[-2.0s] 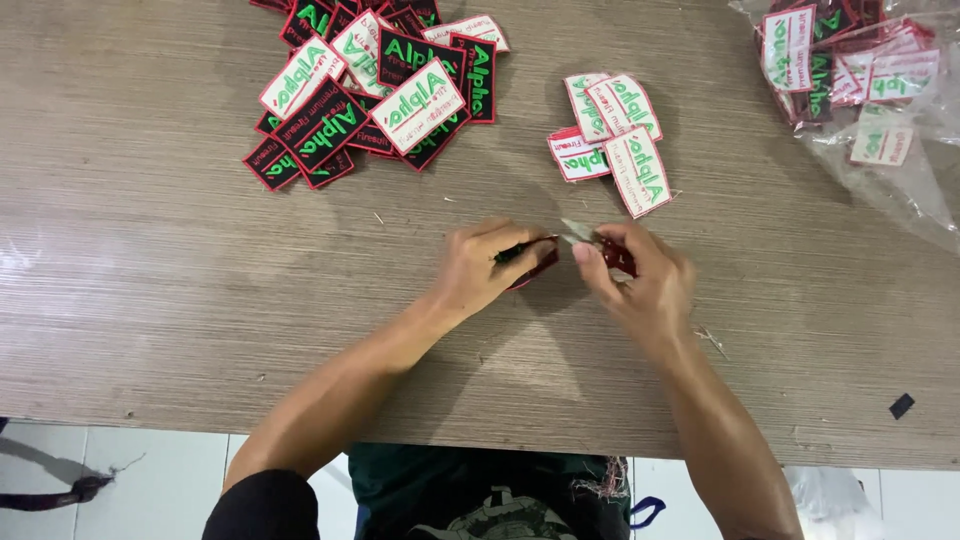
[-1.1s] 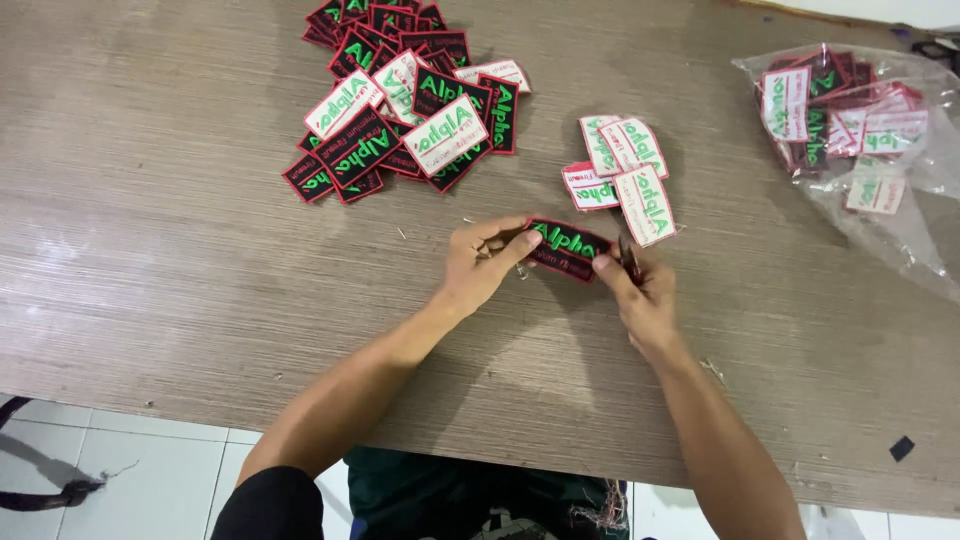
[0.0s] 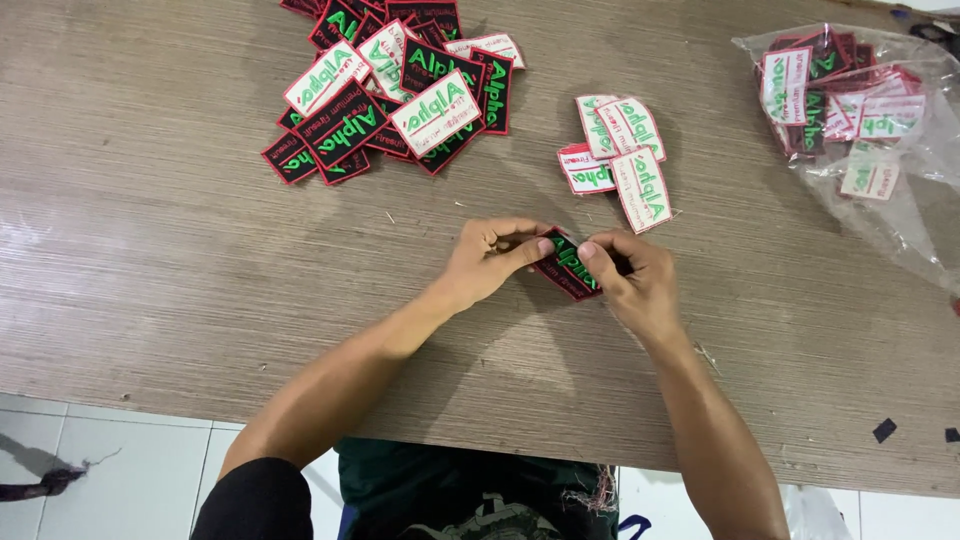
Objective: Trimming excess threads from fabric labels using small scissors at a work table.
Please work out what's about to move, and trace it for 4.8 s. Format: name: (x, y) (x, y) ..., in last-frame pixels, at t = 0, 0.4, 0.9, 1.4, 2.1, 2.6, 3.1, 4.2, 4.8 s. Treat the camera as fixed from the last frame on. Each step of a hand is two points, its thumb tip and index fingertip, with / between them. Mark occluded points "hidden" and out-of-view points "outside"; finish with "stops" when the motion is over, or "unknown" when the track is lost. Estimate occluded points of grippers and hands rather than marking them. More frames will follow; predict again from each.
black Alpha patch with red border: (569, 264) (568, 263) (569, 263) (571, 265) (567, 242) (546, 279) (551, 284) (549, 289) (548, 281)
left hand: (554, 240)/(557, 228) (554, 242)/(557, 229) (556, 242)/(557, 229) (555, 245)/(555, 231) (540, 229)/(533, 216) (553, 239)/(553, 229) (557, 246)/(555, 235) stops
right hand: (581, 244)/(580, 256) (584, 242)/(581, 253) (584, 239)/(581, 254) (598, 236)/(590, 248) (586, 234)/(583, 251) (625, 234)/(595, 252) (585, 251)/(579, 268) stops

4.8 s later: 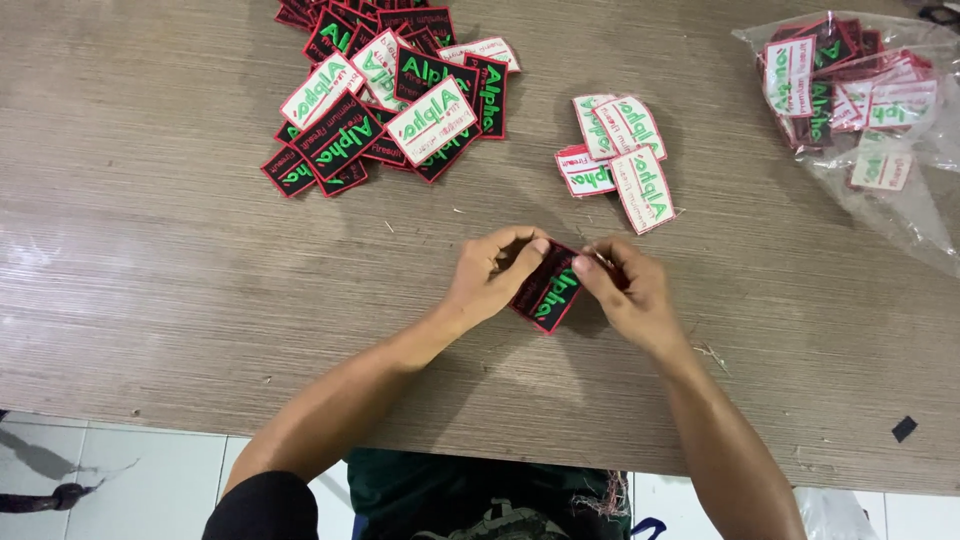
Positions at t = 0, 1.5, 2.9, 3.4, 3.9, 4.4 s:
black Alpha patch with red border: (547, 287) (536, 263) (536, 254) (548, 262) (552, 259) (549, 267)
red-handled thread snips: (606, 267) (598, 245) (588, 251) (600, 253) (593, 251) (593, 256)
left hand: (543, 247)/(548, 242) (548, 244)/(549, 219) (534, 234)/(524, 216) (543, 246)/(541, 226) (551, 243)/(548, 222) (550, 255)/(549, 213)
right hand: (580, 255)/(579, 262) (581, 248)/(605, 234) (568, 253)/(597, 241) (578, 251)/(603, 238) (580, 253)/(597, 241) (577, 260)/(595, 248)

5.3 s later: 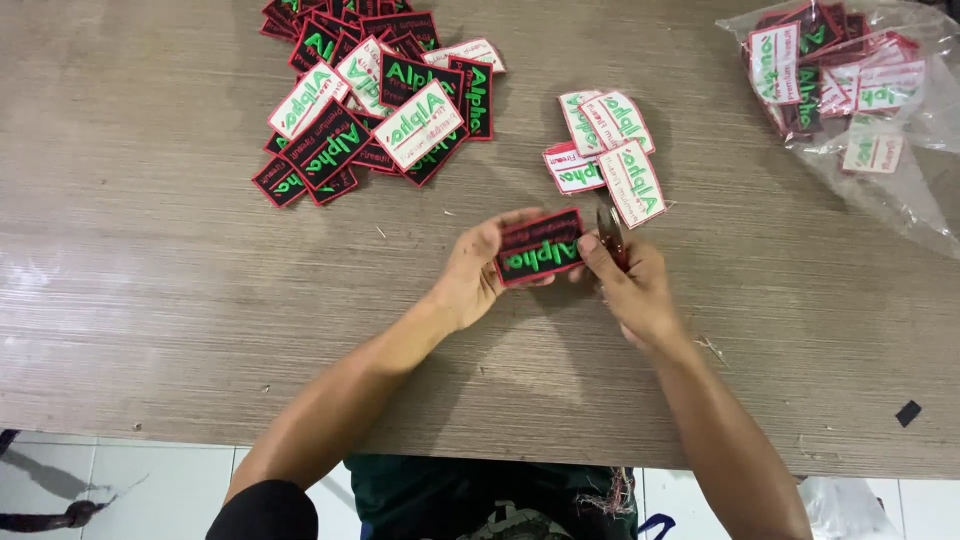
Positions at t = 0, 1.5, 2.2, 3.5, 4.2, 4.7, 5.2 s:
black Alpha patch with red border: (540, 247) (502, 232) (506, 229) (508, 226) (539, 231) (535, 222) (546, 227)
red-handled thread snips: (612, 239) (578, 237) (580, 247) (583, 253) (607, 255) (575, 249) (567, 247)
left hand: (500, 225)/(540, 211) (543, 235)/(539, 234) (545, 242)/(540, 242) (529, 248)/(532, 247) (422, 175)/(469, 173) (520, 233)/(513, 217) (531, 244)/(519, 196)
right hand: (583, 233)/(577, 250) (555, 238)/(581, 222) (558, 251)/(577, 233) (564, 255)/(581, 243) (573, 246)/(577, 256) (562, 256)/(582, 239) (552, 248)/(573, 233)

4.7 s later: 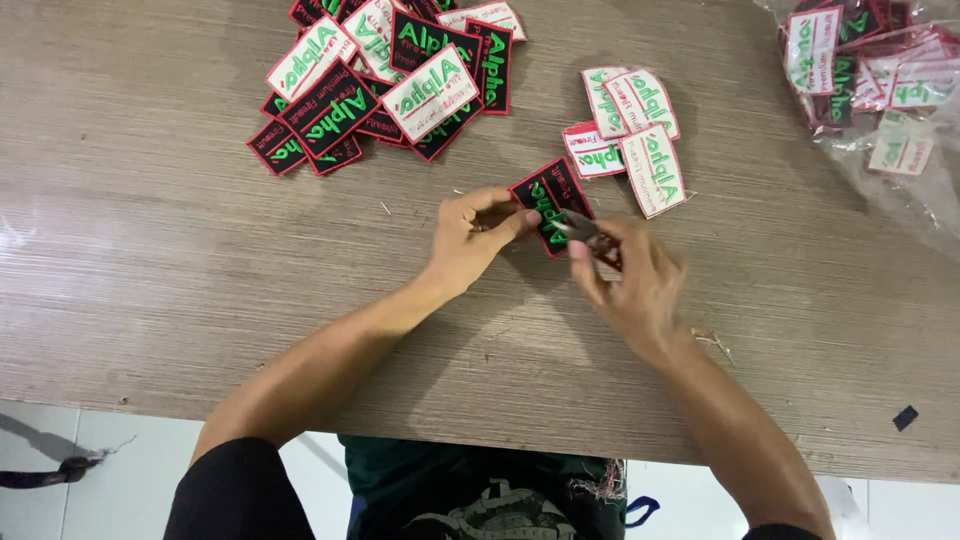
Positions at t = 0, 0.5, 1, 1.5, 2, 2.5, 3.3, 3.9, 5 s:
black Alpha patch with red border: (552, 206) (565, 212) (561, 221) (567, 227) (573, 249) (549, 249) (547, 262) (553, 243) (557, 240)
red-handled thread snips: (593, 237) (585, 235) (588, 244) (586, 247) (619, 233) (618, 224) (596, 241) (599, 229) (593, 237)
left hand: (536, 216)/(528, 199) (548, 230)/(537, 177) (542, 225)/(532, 177) (543, 241)/(532, 172) (548, 249)/(551, 201) (544, 225)/(544, 200) (545, 243)/(547, 220) (540, 223)/(546, 215) (545, 224)/(542, 207)
right hand: (578, 243)/(600, 226) (569, 234)/(592, 220) (575, 244)/(596, 236) (571, 245)/(592, 239) (594, 226)/(600, 235) (619, 224)/(618, 209) (595, 233)/(606, 232) (586, 237)/(610, 218) (575, 235)/(601, 221)

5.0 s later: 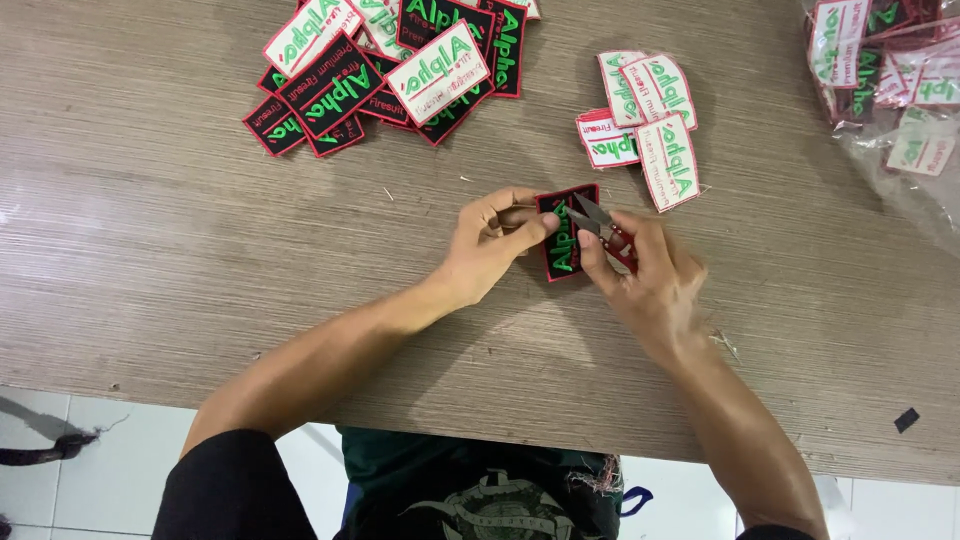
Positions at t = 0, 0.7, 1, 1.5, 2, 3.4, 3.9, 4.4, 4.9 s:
red-handled thread snips: (606, 231) (599, 230) (598, 229) (593, 233) (594, 236) (599, 235) (600, 234) (616, 224) (627, 211)
right hand: (588, 229)/(616, 215) (579, 227)/(605, 214) (585, 230)/(609, 217) (579, 231)/(599, 226) (581, 229)/(602, 224) (586, 227)/(606, 224) (588, 227)/(607, 224) (612, 222)/(608, 221) (603, 213)/(595, 227)

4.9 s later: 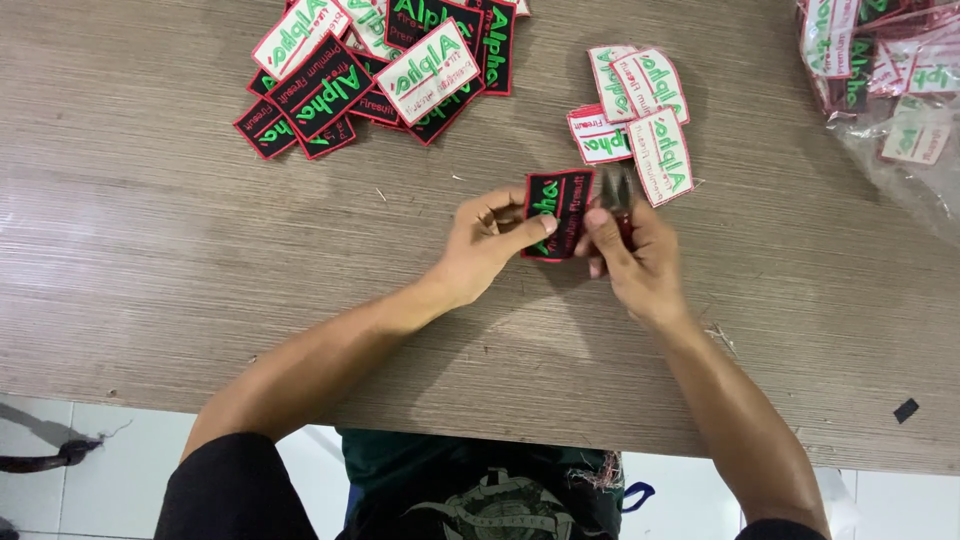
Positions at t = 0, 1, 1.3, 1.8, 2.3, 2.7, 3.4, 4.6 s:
red-handled thread snips: (619, 207) (601, 222) (605, 225) (606, 229) (605, 234) (600, 244) (602, 230) (600, 223)
left hand: (562, 221)/(555, 199) (556, 221)/(553, 197) (549, 218)/(546, 196) (554, 221)/(543, 176) (554, 223)/(538, 173) (553, 221)/(541, 175) (551, 218)/(538, 172) (551, 224)/(549, 204)
right hand: (595, 209)/(588, 224) (585, 229)/(610, 206) (585, 228)/(610, 215) (577, 233)/(606, 216) (583, 234)/(611, 224) (575, 243)/(604, 231) (574, 232)/(602, 222) (583, 223)/(614, 216)

